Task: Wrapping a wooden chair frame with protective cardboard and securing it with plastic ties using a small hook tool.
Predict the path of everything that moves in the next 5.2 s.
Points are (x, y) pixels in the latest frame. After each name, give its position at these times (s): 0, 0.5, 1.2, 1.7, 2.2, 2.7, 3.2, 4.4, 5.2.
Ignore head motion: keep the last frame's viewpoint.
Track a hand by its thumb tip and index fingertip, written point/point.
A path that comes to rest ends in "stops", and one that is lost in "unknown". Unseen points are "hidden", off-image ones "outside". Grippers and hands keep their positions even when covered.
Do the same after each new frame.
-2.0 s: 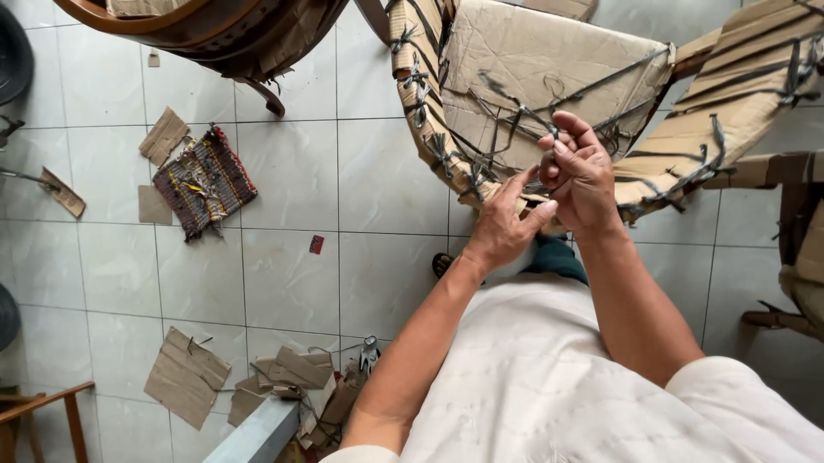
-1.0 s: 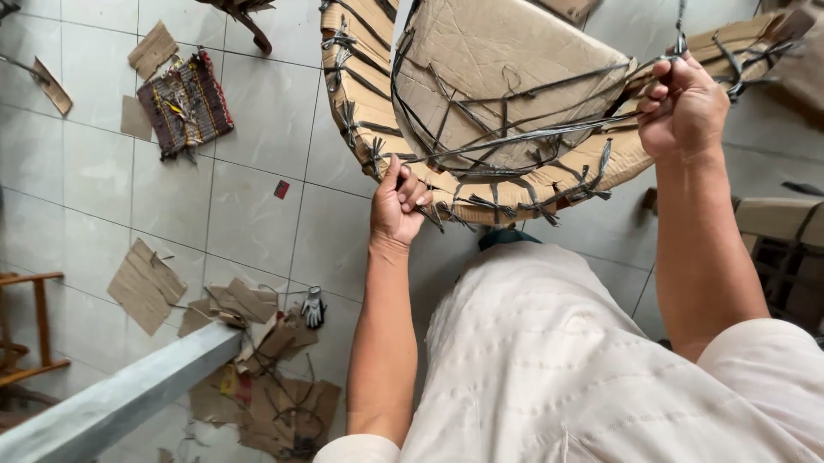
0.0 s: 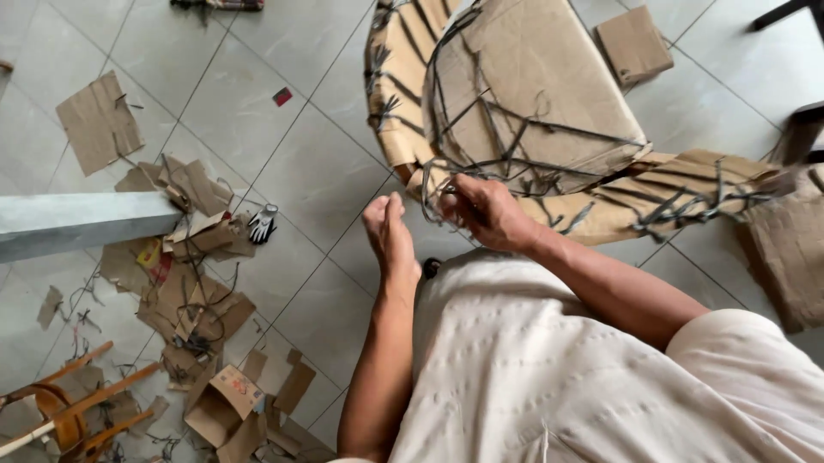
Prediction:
dark grey plastic tie strip: (435, 190) (492, 205) (650, 91) (562, 193) (569, 187) (566, 192) (565, 211) (598, 245) (609, 252)
left hand: (393, 195)/(387, 200) (482, 198)/(482, 213) (460, 225)/(475, 239) (528, 247)/(515, 253) (546, 248)/(538, 247) (561, 255)/(557, 255) (560, 273)/(556, 274) (601, 245)/(604, 245) (612, 248)/(616, 241)
right hand: (452, 200)/(449, 203) (507, 205)/(500, 201) (642, 85)/(642, 91) (574, 206)/(576, 206) (558, 207)/(565, 209) (560, 213)/(568, 214) (586, 199)/(587, 201) (613, 238)/(621, 238) (615, 235)/(613, 238)

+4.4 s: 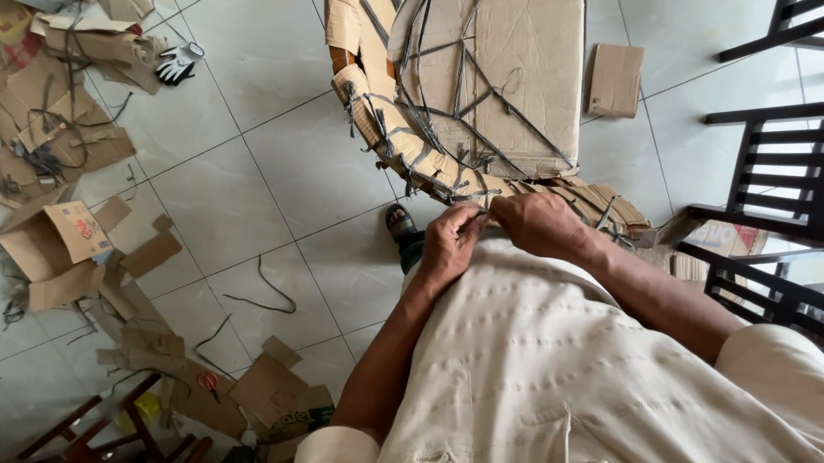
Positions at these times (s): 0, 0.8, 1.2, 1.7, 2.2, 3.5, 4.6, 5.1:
dark grey plastic tie strip: (484, 216) (490, 226) (490, 215) (507, 205) (516, 194) (479, 210) (486, 217) (488, 213)
left hand: (485, 216)/(488, 217) (494, 224)/(500, 219) (499, 222)/(500, 216) (497, 224)/(499, 218) (487, 209)/(487, 211) (470, 189)/(473, 203) (485, 234)/(485, 244) (477, 245)/(473, 247)
right hand: (500, 216)/(506, 220) (502, 212)/(499, 215) (499, 201)/(504, 203) (533, 185)/(532, 196) (558, 168)/(557, 177) (486, 221)/(494, 224) (493, 203)/(487, 202) (504, 187)/(506, 187)

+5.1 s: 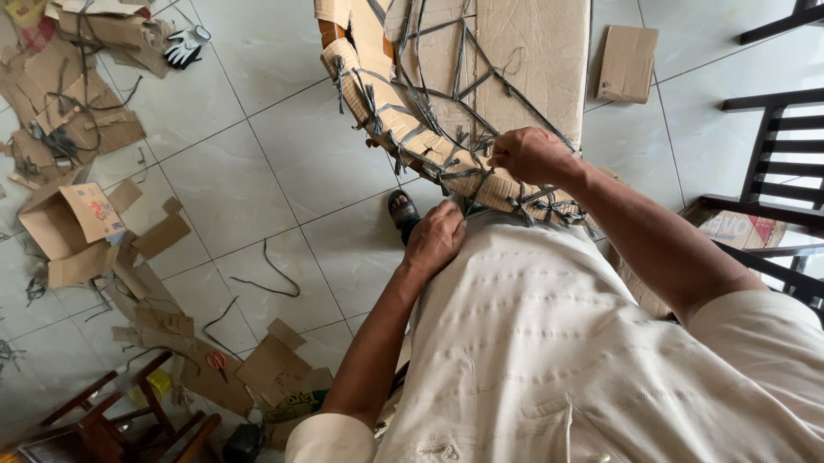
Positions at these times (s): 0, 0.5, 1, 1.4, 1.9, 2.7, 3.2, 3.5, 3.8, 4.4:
dark grey plastic tie strip: (476, 190) (498, 174) (475, 172) (466, 173) (469, 177) (465, 178) (469, 180) stops
left hand: (464, 223)/(461, 225) (482, 183)/(482, 177) (484, 186)/(480, 190) (474, 177)/(472, 186) (467, 169)/(465, 179) (470, 192)/(458, 165) (465, 191)/(465, 169) (463, 192)/(467, 185) (472, 195)/(468, 188) (469, 199)/(467, 201)
right hand: (492, 164)/(496, 164) (536, 156)/(545, 168) (485, 151)/(474, 148) (485, 173)/(482, 174) (479, 180)/(479, 175) (475, 185)/(468, 177) (475, 189)/(472, 186) (477, 185)/(476, 188) (479, 183)/(478, 190) (478, 178)/(477, 176)

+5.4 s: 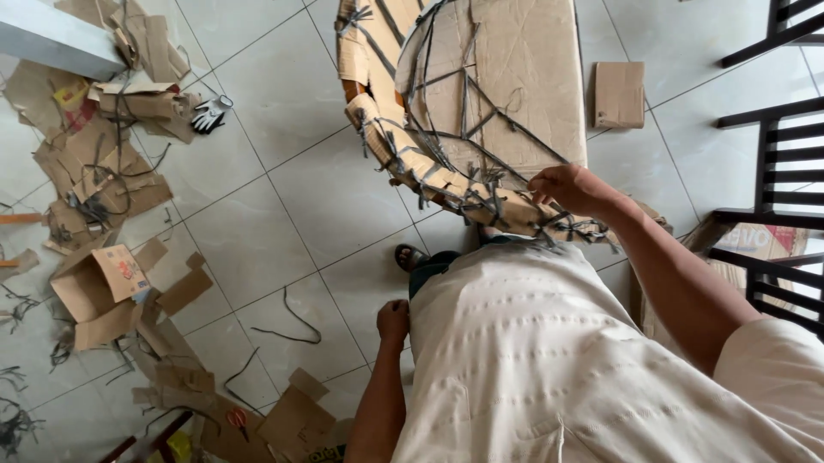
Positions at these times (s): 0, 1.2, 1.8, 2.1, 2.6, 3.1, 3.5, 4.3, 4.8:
dark grey plastic tie strip: hidden (421, 113) (417, 109) (417, 105) (406, 28) (353, 47) (381, 65) (273, 135) (278, 140)
left hand: (407, 302)/(405, 302) (367, 75)/(329, 53) (364, 68)/(327, 49) (365, 74)/(326, 57) (360, 62)/(327, 39) (320, 82)/(326, 103) (280, 62)/(283, 84) (228, 31)/(242, 58) outside/(199, 24)
right hand: (534, 183)/(529, 189) (462, 143)/(461, 141) (424, 135)/(426, 117) (426, 110)/(423, 107) (414, 68)/(418, 49) (412, 66)/(416, 28) (474, 108)/(486, 75) (317, 180)/(319, 180) (354, 202)/(359, 206)

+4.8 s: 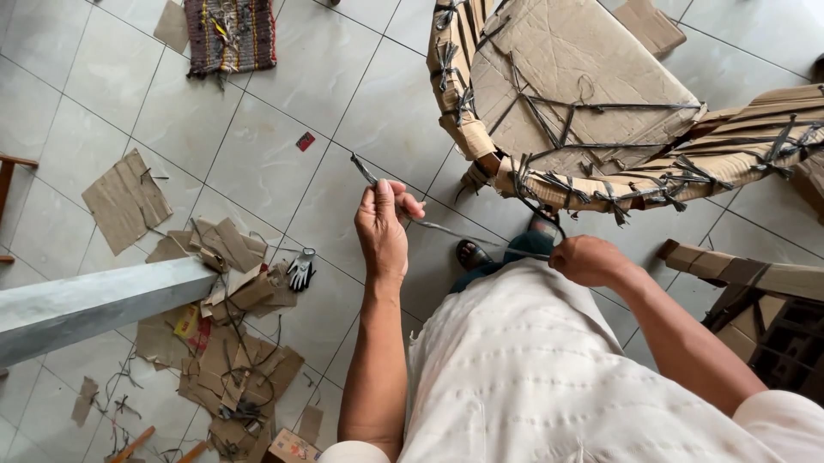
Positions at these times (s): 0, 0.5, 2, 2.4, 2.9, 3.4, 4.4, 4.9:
dark grey plastic tie strip: (496, 247) (465, 200) (590, 26) (555, 82) (530, 81) (478, 77) (458, 37) outside
left hand: (380, 183)/(402, 191) (435, 178)/(453, 185) (345, 164)/(350, 171) (319, 239)/(321, 243) (321, 153)/(325, 156) (423, 100)/(428, 111) (393, 25)/(396, 35) (437, 25)/(443, 27)
right hand: (554, 263)/(552, 264) (476, 209)/(457, 215) (583, 29)/(578, 37) (552, 93)/(553, 96) (520, 93)/(520, 96) (473, 95)/(469, 100) (512, 77)/(505, 93) (442, 18)/(446, 32)

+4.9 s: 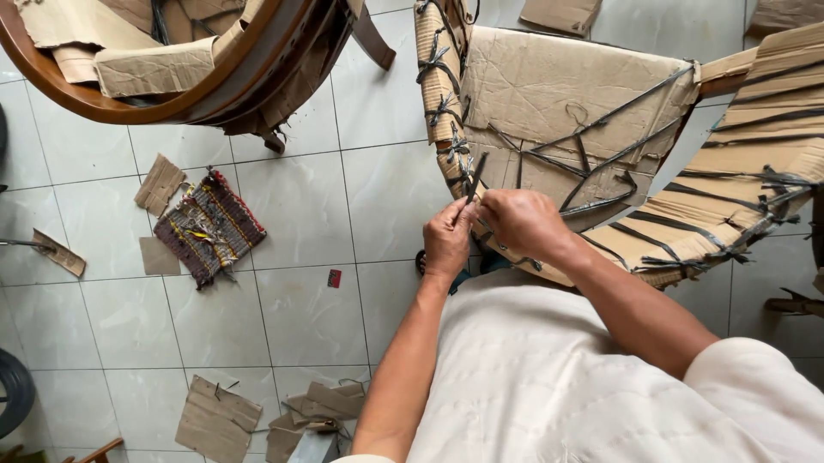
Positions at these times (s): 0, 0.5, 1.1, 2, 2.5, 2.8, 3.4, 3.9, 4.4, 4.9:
dark grey plastic tie strip: (474, 193) (476, 204) (498, 201) (463, 207) (471, 214) (478, 213) (505, 199) (477, 191) stops
left hand: (468, 204)/(472, 199) (480, 201)/(487, 208) (480, 199)/(482, 201) (452, 189)/(464, 206) (482, 222)/(471, 220) (467, 213)/(467, 227) (483, 195)/(489, 199) (489, 201)/(489, 199) (483, 195)/(483, 191) (465, 199)/(455, 188)
right hand: (485, 211)/(491, 214) (488, 198)/(489, 194) (526, 197)/(526, 194) (472, 215)/(470, 212) (479, 210)/(475, 211) (485, 198)/(486, 199) (539, 191)/(540, 196) (493, 168)/(480, 171) (484, 191)/(478, 191) (478, 196)/(479, 196)

